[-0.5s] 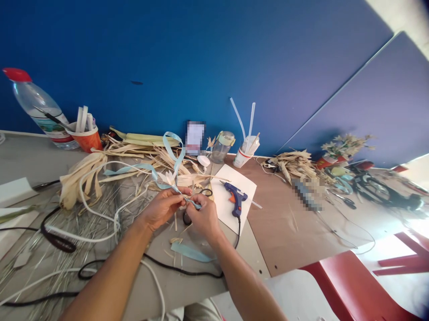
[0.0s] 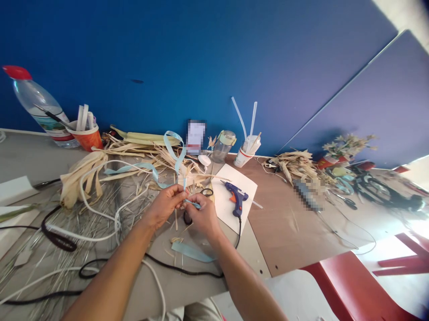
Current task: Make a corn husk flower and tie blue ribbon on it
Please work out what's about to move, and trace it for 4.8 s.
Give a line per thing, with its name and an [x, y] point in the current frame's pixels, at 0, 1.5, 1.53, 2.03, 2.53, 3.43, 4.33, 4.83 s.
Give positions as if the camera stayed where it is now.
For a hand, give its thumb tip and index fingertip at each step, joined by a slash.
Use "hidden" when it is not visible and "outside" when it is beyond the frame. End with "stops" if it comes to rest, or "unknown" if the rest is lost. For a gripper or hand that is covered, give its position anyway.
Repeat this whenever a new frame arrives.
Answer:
light blue ribbon: [190, 202] [189, 200] [189, 200] [185, 199] [182, 189] [176, 203] [186, 194] [191, 199]
black-handled scissors: [199, 202] [199, 202] [199, 202] [196, 202] [220, 185] hidden [201, 191] [208, 188]
small corn husk flower: [184, 190] [176, 185] [177, 185] [174, 181] [159, 170] [161, 176] [171, 181] [174, 185]
left hand: [189, 193]/[189, 194] [185, 192]/[184, 192] [185, 192]/[184, 192] [182, 189]/[181, 189] [174, 182]/[171, 180] [174, 180]/[170, 187] [179, 188]/[179, 187] [181, 197]/[182, 200]
right hand: [187, 203]/[185, 205] [201, 200]/[198, 192] [201, 201]/[198, 192] [191, 212]/[194, 192] [217, 189]/[227, 175] unknown

